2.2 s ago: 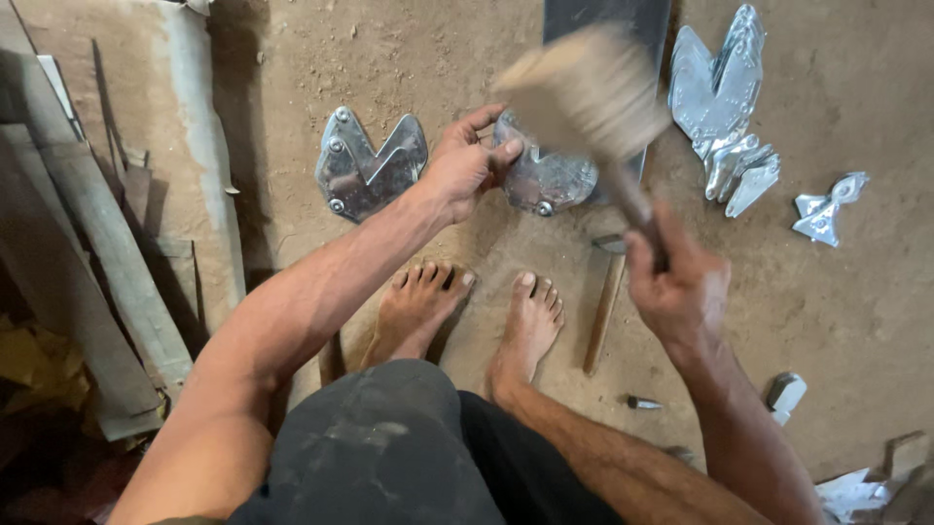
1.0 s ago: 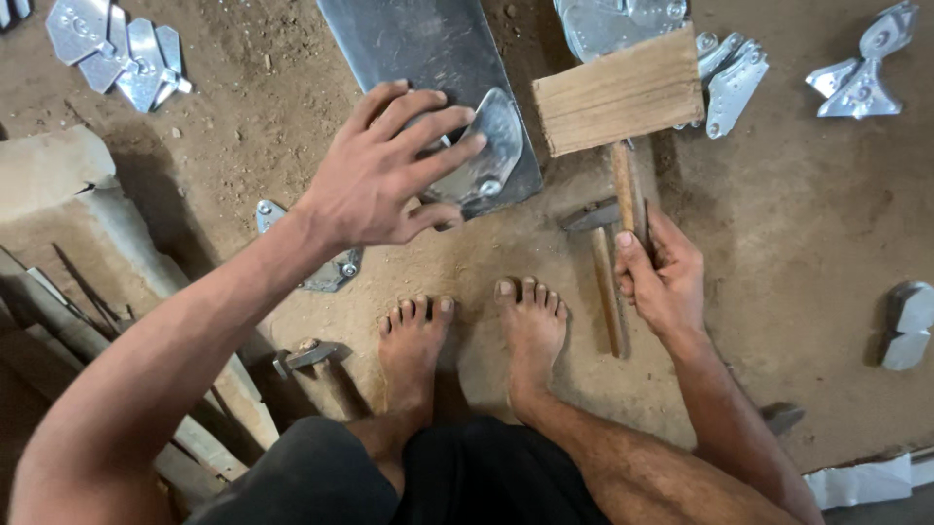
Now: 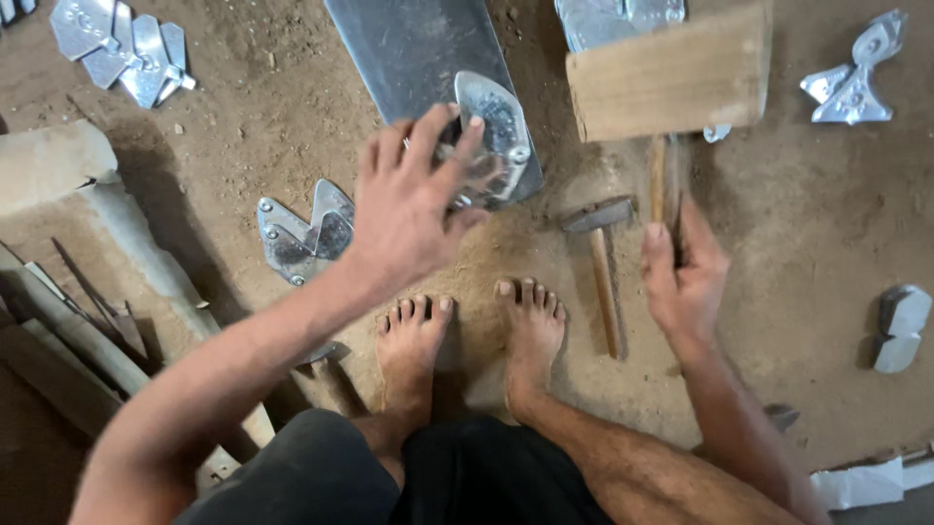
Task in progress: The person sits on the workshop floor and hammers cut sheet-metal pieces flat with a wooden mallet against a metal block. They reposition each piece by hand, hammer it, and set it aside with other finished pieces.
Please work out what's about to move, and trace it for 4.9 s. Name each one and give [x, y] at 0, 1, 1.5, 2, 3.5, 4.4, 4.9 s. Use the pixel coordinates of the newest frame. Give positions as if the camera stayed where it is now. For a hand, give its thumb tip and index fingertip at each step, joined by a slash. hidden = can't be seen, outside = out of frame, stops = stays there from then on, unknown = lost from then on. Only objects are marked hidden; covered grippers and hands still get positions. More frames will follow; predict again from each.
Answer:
wooden mallet: [667, 88] [676, 71] [657, 117] [777, 125] [635, 86] [646, 128] [688, 104]
V-shaped riveted metal plate: [489, 143] [489, 146] [495, 147] [497, 147] [504, 154] [495, 136] [495, 132]
left hand: [483, 218]/[481, 124] [485, 225]/[466, 116] [485, 225]/[493, 109] [486, 224]/[497, 105] [487, 238]/[496, 121] [488, 176]/[481, 94] [486, 167]/[487, 85]
right hand: [649, 222]/[665, 188] [659, 208]/[682, 168] [653, 252]/[678, 213] [679, 264]/[703, 231] [646, 225]/[675, 187] [645, 251]/[666, 214] [665, 253]/[687, 213]

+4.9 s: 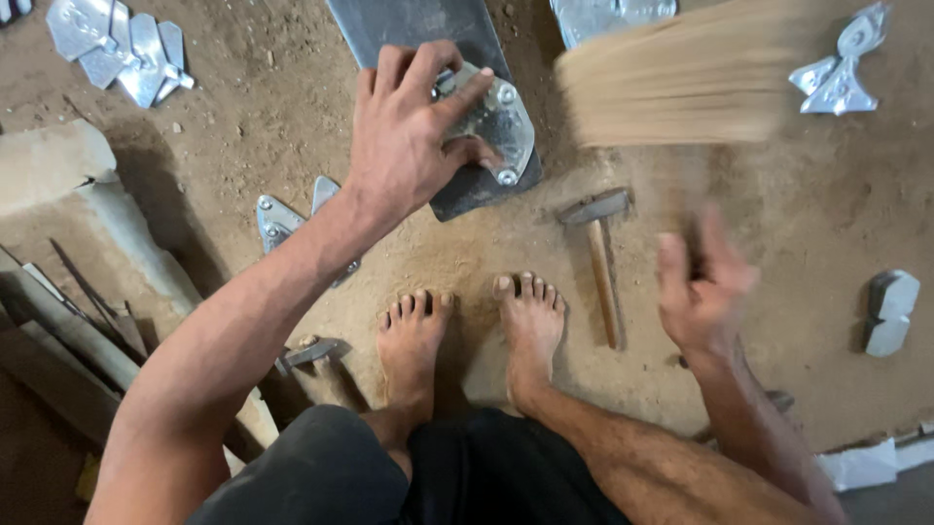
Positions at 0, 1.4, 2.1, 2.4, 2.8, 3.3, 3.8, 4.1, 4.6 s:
wooden mallet: [683, 90] [755, 99] [704, 68] [564, 50] [511, 128] [581, 279] [506, 271] stops
V-shaped riveted metal plate: [493, 124] [488, 116] [469, 109] [472, 109] [450, 132] [352, 195] [279, 273] stops
V-shaped riveted metal plate: hidden hidden hidden hidden [606, 6] [606, 6] [606, 6] [606, 6] [640, 79]
left hand: [485, 160]/[485, 77] [494, 146]/[473, 66] [474, 128]/[415, 44] [462, 130]/[457, 130] [470, 117]/[459, 112] [380, 199]/[378, 193] [345, 286]/[347, 277] [334, 299]/[339, 285] [392, 238]/[389, 191]
right hand: [663, 239]/[683, 200] [680, 227]/[675, 200] [685, 222]/[714, 170] [630, 187]/[656, 126] [608, 225]/[618, 166] [620, 306]/[629, 288] [654, 127]/[674, 99] [610, 94]/[657, 5] [661, 101]/[658, 91]

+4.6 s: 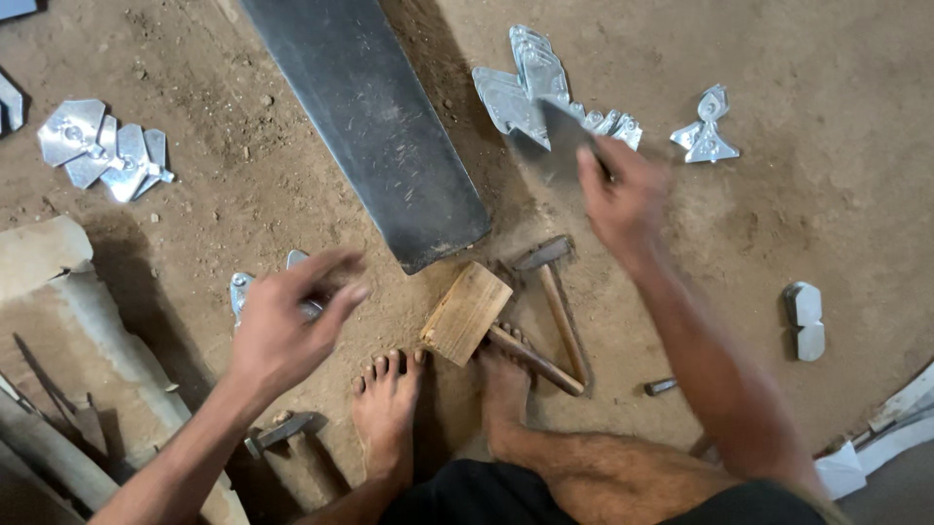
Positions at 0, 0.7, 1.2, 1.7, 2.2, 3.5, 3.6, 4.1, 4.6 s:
wooden mallet: [473, 318] [518, 314] [444, 110] [495, 178] [536, 183] [568, 154] [554, 155] [540, 159] [404, 167]
V-shaped riveted metal plate: [558, 146] [406, 202] [416, 193] [406, 196] [407, 186] [416, 232] [414, 237] [426, 236] [438, 236]
left hand: [365, 293]/[359, 254] [364, 207]/[360, 201] [383, 209]/[377, 216] [376, 180]/[378, 168] [391, 218]/[397, 205] [392, 225]/[373, 191] [392, 225]/[376, 193] [398, 221]/[386, 190] [403, 216]/[388, 189]
right hand: [578, 162]/[574, 155] [589, 371]/[595, 350] [528, 219]/[530, 172] [559, 256]/[561, 223] [561, 267]/[570, 227] [583, 273]/[578, 262] [572, 271]/[569, 247] [541, 270]/[547, 232] [506, 261]/[499, 218]

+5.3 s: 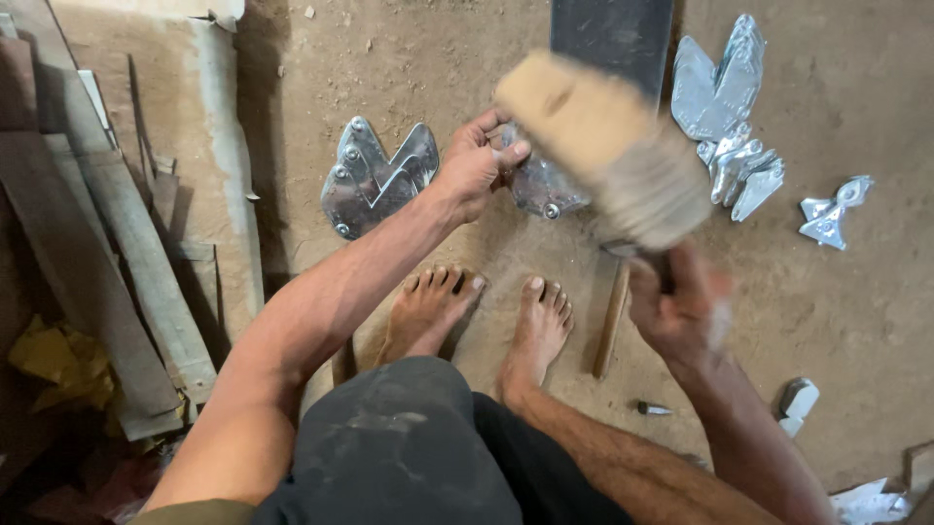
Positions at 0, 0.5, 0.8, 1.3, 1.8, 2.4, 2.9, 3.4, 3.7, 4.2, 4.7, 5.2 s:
wooden mallet: [607, 155] [592, 150] [596, 142] [720, 84] [684, 153] [741, 136] [708, 152] [742, 141] [738, 148] [808, 211] [708, 181] [809, 208]
V-shaped riveted metal plate: [543, 184] [542, 185] [543, 186] [552, 156] [589, 141] [591, 138] [599, 144] [602, 142] [599, 139] [601, 152] stops
left hand: [526, 145]/[527, 108] [526, 149]/[525, 114] [525, 145]/[522, 114] [528, 130]/[521, 102] [545, 187]/[595, 133] [561, 191]/[597, 128] [565, 208]/[603, 122] [561, 205]/[600, 119] [571, 204]/[589, 105] [562, 216]/[619, 116] [562, 219]/[621, 115] [578, 228]/[603, 106]
right hand: [632, 244]/[654, 204] [627, 248]/[651, 204] [628, 231]/[656, 191] [686, 217]/[689, 214] [663, 258]/[649, 248] [694, 242]/[719, 221] [683, 260]/[678, 241] [695, 248]/[726, 225] [694, 257]/[704, 237] [712, 298]/[705, 293] [689, 301]/[700, 294] [713, 303]/[708, 310]

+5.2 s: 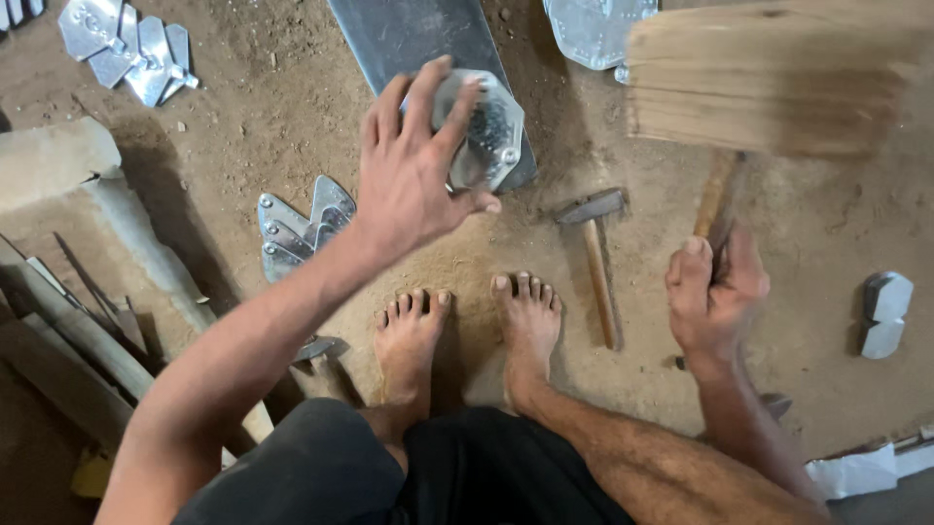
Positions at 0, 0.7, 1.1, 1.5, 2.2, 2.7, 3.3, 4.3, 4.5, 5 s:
wooden mallet: [762, 93] [608, 66] [647, 62] [630, 114] [632, 122] [716, 85] [646, 62] [508, 189] [674, 205] [671, 239]
V-shaped riveted metal plate: [485, 131] [494, 134] [489, 133] [487, 127] [493, 120] [485, 118] [482, 113] [484, 109] [425, 143] [305, 252]
left hand: [501, 217]/[469, 88] [481, 222]/[484, 106] [473, 212]/[478, 91] [477, 169]/[483, 86] [485, 164]/[494, 73] [494, 150]/[476, 70] [487, 147]/[467, 58] [448, 99]/[442, 83] [401, 156]/[393, 154] [322, 274]/[315, 275]
right hand: [688, 240]/[689, 248] [627, 200]/[643, 172] [638, 191]/[652, 168] [638, 239]/[641, 219] [639, 246]/[645, 222] [670, 234]/[663, 234] [651, 215]/[677, 183] [620, 272]/[625, 240] [696, 275]/[719, 262] [641, 297]/[659, 283]

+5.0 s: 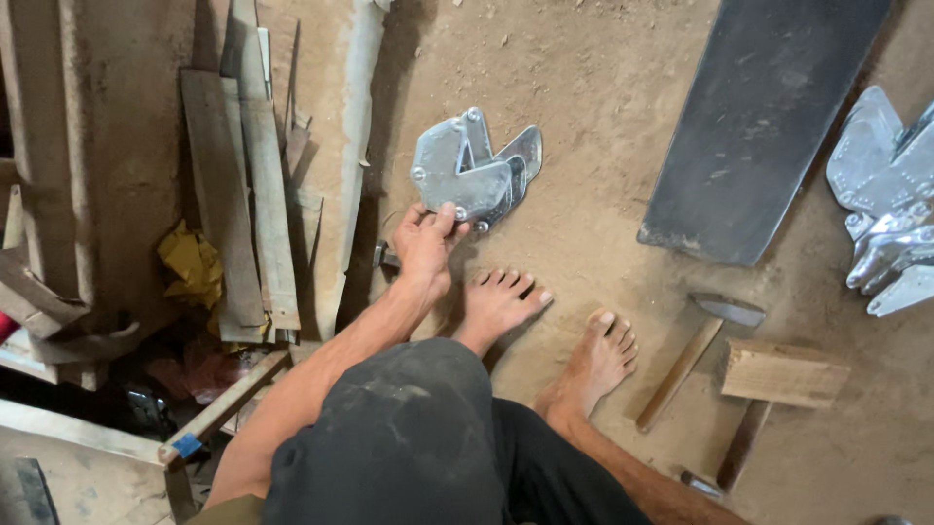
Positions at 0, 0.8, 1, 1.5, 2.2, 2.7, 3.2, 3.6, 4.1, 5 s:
wooden mallet: [779, 382] [779, 382] [779, 382] [779, 382] [779, 382] [779, 382] [779, 382] [779, 382] [813, 350] [807, 351]
left hand: [450, 201]/[440, 197] [513, 307]/[527, 293] [512, 300]/[517, 286] [515, 319]/[543, 270] outside outside outside outside [396, 490]/[439, 407] [408, 520]/[443, 471]
right hand: [689, 400]/[714, 400] [658, 398]/[683, 394] [647, 392]/[673, 389] [748, 423]/[758, 419] outside outside outside [749, 402]/[784, 405] [764, 349]/[788, 341] [801, 383]/[845, 353]

